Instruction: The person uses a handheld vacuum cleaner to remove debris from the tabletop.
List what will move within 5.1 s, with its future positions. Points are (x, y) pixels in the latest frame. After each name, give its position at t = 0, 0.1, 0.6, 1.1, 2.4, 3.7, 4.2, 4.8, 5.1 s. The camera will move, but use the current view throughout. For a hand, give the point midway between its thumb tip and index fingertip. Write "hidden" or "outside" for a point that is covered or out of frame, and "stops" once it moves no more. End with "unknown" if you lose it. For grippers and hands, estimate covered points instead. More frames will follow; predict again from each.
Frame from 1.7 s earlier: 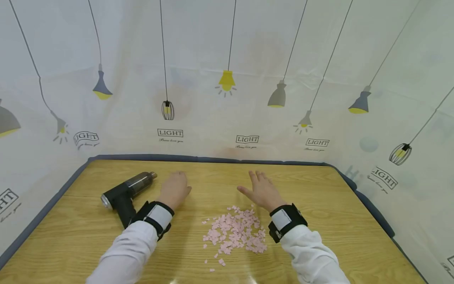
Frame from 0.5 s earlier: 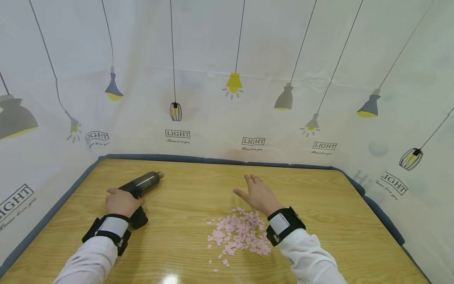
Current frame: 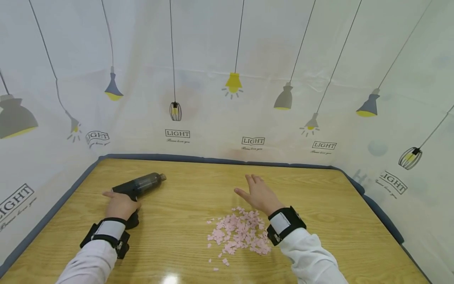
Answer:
black handheld vacuum cleaner: (135, 189) (136, 189) (135, 188) (135, 183) (193, 167) (205, 185) (203, 188) (200, 188) (195, 190)
left hand: (128, 196) (128, 199) (137, 206) (136, 199) (180, 176) (191, 191) (191, 194) (189, 192) (183, 194)

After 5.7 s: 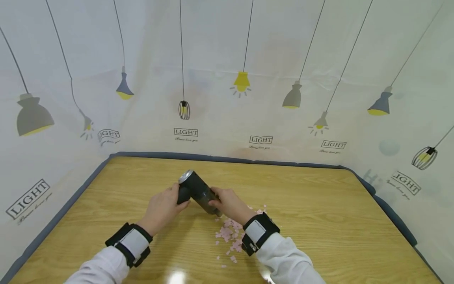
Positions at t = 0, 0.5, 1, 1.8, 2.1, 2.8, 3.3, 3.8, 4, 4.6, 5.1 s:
black handheld vacuum cleaner: (198, 189) (197, 190) (196, 191) (199, 191) (201, 191) (206, 191) (207, 190) (209, 191) stops
left hand: (187, 194) (185, 195) (184, 194) (187, 194) (188, 194) (193, 194) (195, 194) (197, 194) stops
right hand: (209, 195) (208, 195) (207, 195) (211, 194) (213, 194) (217, 194) (219, 194) (221, 194) stops

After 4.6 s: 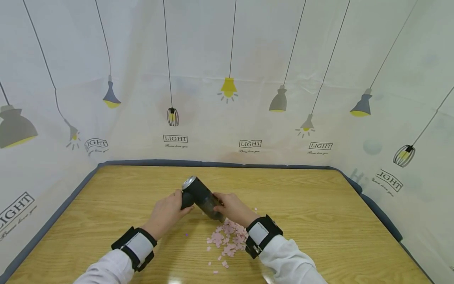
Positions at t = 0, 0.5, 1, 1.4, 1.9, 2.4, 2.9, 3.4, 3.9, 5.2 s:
black handheld vacuum cleaner: (201, 196) (202, 195) (203, 195) (204, 195) (206, 195) (207, 195) (207, 194) (208, 194) (210, 193) (214, 189)
left hand: (189, 200) (190, 200) (191, 200) (192, 200) (194, 200) (195, 200) (196, 199) (196, 198) (198, 197) (202, 193)
right hand: (213, 198) (213, 199) (215, 198) (216, 198) (217, 199) (219, 198) (219, 196) (220, 194) stops

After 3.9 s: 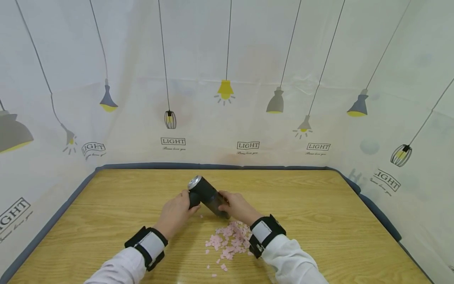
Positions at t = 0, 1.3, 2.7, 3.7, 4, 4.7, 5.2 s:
black handheld vacuum cleaner: (208, 195) (212, 191) (217, 192) (219, 194) (219, 194) (222, 194) (223, 194)
left hand: (196, 199) (200, 196) (205, 197) (207, 197) (208, 198) stops

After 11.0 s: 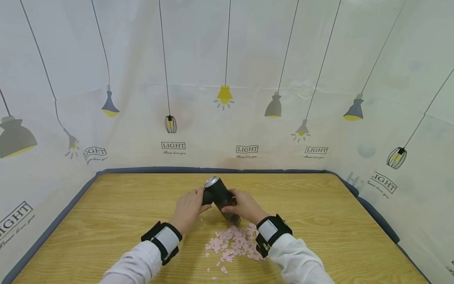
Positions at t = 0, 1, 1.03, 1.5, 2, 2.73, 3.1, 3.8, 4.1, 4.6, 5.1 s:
black handheld vacuum cleaner: (220, 196) (216, 196) (216, 196) (213, 196) (213, 197) (210, 198) stops
left hand: (208, 197) (204, 195) (204, 195) (202, 195) (201, 195) (199, 196) (198, 196) stops
right hand: (224, 197) (220, 197) (220, 197) (218, 197) (217, 198) (215, 199) stops

